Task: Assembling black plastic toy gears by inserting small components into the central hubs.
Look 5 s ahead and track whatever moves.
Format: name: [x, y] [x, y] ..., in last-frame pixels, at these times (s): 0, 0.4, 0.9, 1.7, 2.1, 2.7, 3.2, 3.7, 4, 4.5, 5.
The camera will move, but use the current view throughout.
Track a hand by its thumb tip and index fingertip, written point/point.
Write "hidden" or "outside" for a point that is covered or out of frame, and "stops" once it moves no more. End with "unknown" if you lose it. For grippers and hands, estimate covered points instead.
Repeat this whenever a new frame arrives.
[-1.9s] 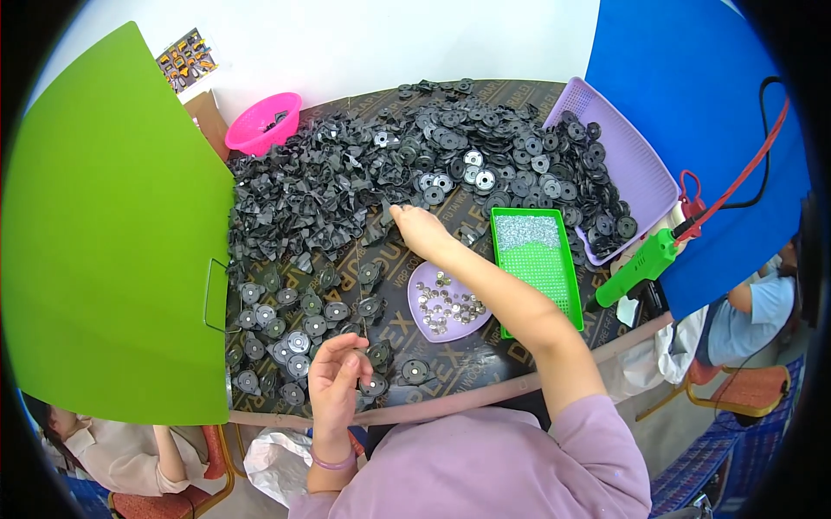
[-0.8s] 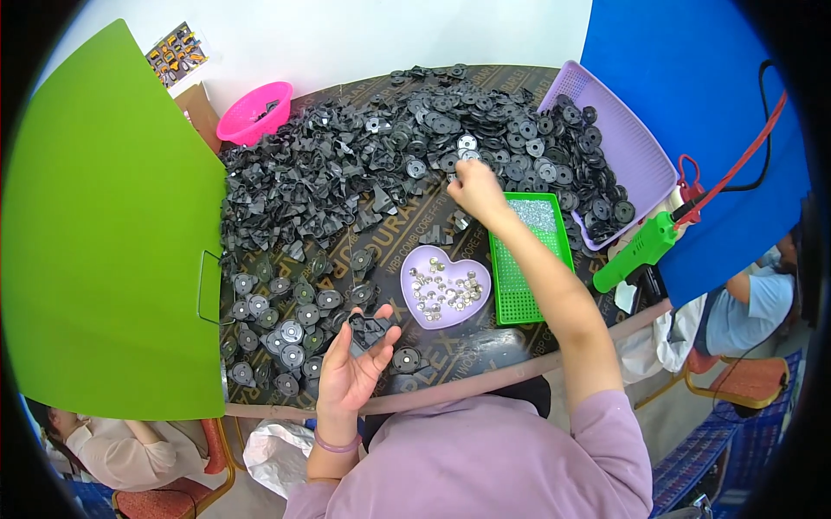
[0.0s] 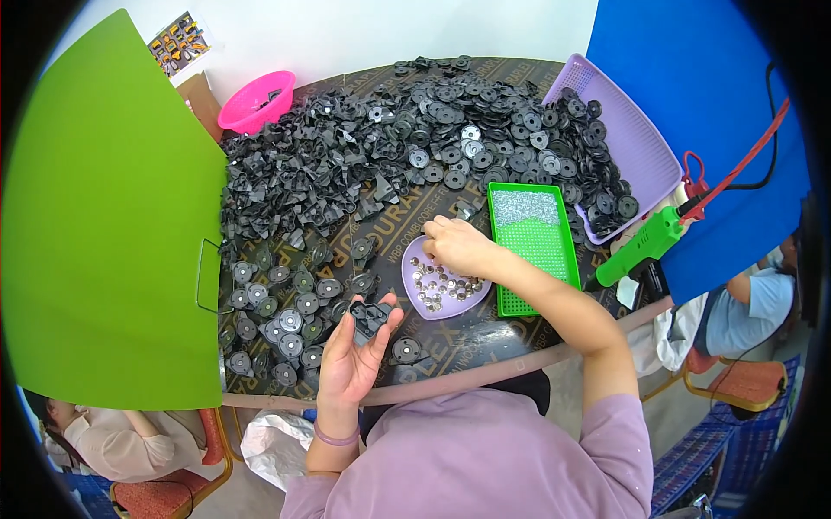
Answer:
black plastic gear housing: [370, 318] [393, 312] [423, 316] [426, 317] [432, 321] [438, 339] [430, 327] [421, 331] hidden hidden hidden
black round disc: hidden hidden hidden [482, 281] [478, 329] [444, 332] [435, 320] [423, 324] hidden hidden hidden
small silver metal insert: hidden [435, 280] [430, 293] [423, 313] [431, 318] [444, 330] hidden hidden hidden hidden hidden
black plastic gear housing: hidden hidden hidden hidden hidden hidden hidden hidden hidden [366, 195] [363, 241]
left hand: [343, 315]/[359, 297] [367, 308]/[386, 293] [404, 306]/[425, 289] [395, 306]/[423, 291] [402, 316]/[431, 297] [416, 322]/[445, 315] [408, 314]/[439, 306] [405, 326]/[427, 303] [369, 326]/[369, 295] [359, 337]/[354, 308] [362, 318]/[357, 287]
right hand: [437, 255]/[435, 253] [444, 282]/[441, 270] [441, 322]/[434, 307] [485, 284]/[494, 248] [485, 344]/[491, 342] [434, 321]/[432, 313] [457, 344]/[446, 323] [446, 338]/[436, 324] [399, 230]/[392, 221] [371, 210]/[368, 208] [381, 236]/[378, 233]

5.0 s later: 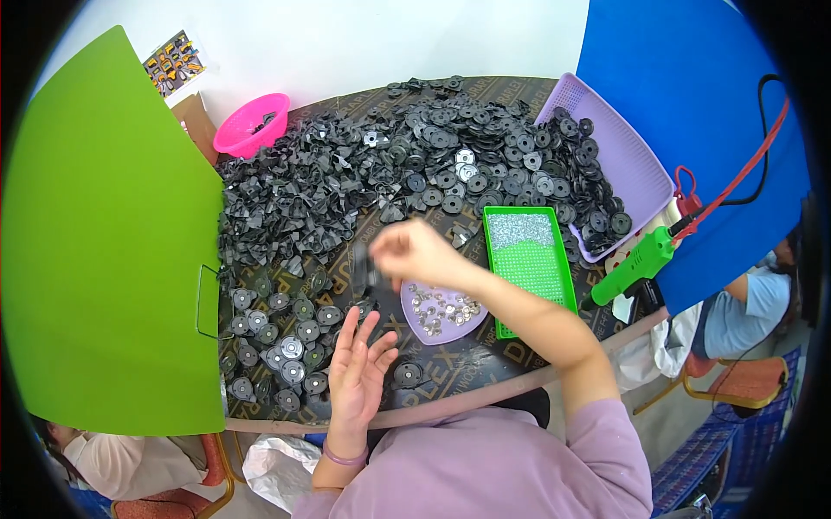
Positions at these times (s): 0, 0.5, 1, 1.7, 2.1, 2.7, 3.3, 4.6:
black plastic gear housing: [362, 269] [373, 350] [390, 330] [385, 331] [387, 331] [409, 337] [422, 340] [435, 355]
black round disc: hidden hidden hidden hidden hidden hidden [473, 283] [440, 349]
left hand: [363, 345]/[358, 314] [371, 346]/[368, 320] [376, 336]/[386, 307] [365, 333]/[384, 308] [366, 333]/[386, 310] [388, 334]/[411, 317] [391, 331]/[418, 313] [413, 339]/[441, 332]
right hand: [380, 263]/[377, 260] [449, 206]/[451, 194] [450, 257]/[441, 255] [434, 298]/[430, 289] [440, 291]/[436, 289] [430, 341]/[418, 326] [472, 305]/[456, 256] [457, 369]/[444, 348]

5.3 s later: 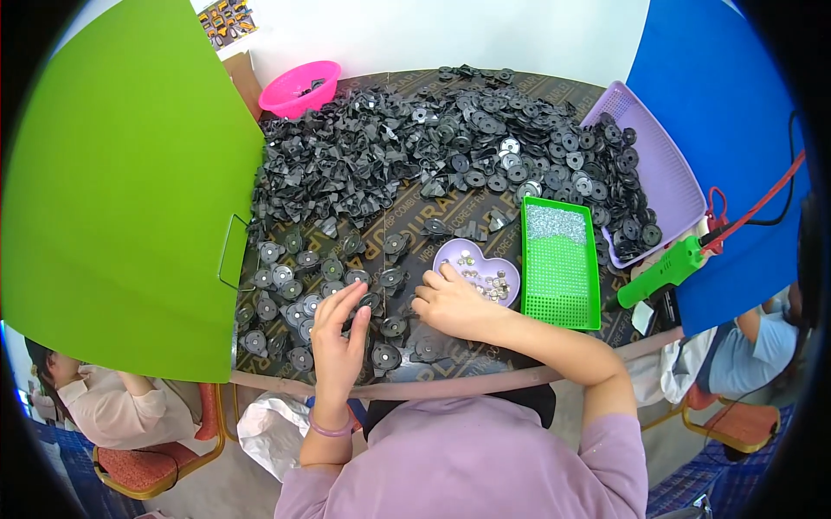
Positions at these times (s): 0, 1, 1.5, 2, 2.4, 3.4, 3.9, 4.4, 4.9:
black plastic gear housing: hidden [416, 258] [394, 312] [401, 314] [404, 313] [440, 312] [434, 316] [432, 311] [440, 334]
small silver metal insert: hidden hidden hidden hidden hidden [443, 309] [431, 315] [429, 310] [446, 329]
black round disc: [497, 183] [497, 183] [497, 183] [497, 183] [497, 183] [497, 183] [486, 195] [471, 209] [448, 329]
left hand: [366, 309]/[361, 286] [388, 301]/[382, 265] [366, 299]/[390, 286] [371, 302]/[396, 289] [374, 302]/[398, 287] [418, 304]/[443, 293] [407, 308]/[435, 296] [400, 301]/[430, 291] [422, 306]/[455, 321]
right hand: [429, 314]/[427, 305] [428, 260]/[430, 249] [477, 279]/[466, 265] [468, 269]/[468, 267] [470, 271]/[472, 268] [444, 310]/[452, 294] [488, 190]/[478, 176] [486, 221]/[490, 221] [483, 337]/[477, 327]

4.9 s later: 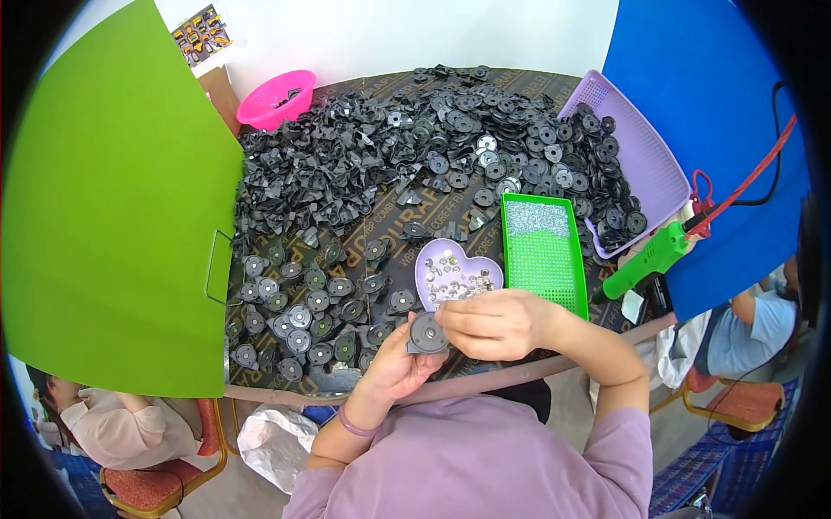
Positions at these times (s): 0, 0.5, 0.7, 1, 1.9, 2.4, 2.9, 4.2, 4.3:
black plastic gear housing: [425, 337] [431, 342] [433, 341] [432, 340] [406, 340] [376, 336] [376, 336] hidden hidden
black round disc: [430, 332] [438, 337] [440, 336] [437, 335] [409, 333] [377, 333] [377, 333] hidden hidden
black plastic gear housing: hidden hidden hidden hidden hidden hidden [336, 212] [402, 313] [403, 311]
left hand: [404, 311]/[438, 323] [413, 312]/[442, 325] [412, 312]/[440, 324] [410, 313]/[440, 317] [395, 319]/[418, 318] [347, 334]/[347, 319] [342, 331]/[341, 314] [366, 314]/[389, 293] [368, 313]/[389, 292]
right hand: [466, 338]/[458, 329] [473, 346]/[463, 333] [458, 361]/[448, 336] [452, 357]/[449, 337] [436, 346]/[423, 326] [386, 215]/[387, 213] [342, 220]/[344, 213] [444, 275]/[446, 268] [446, 273]/[448, 267]

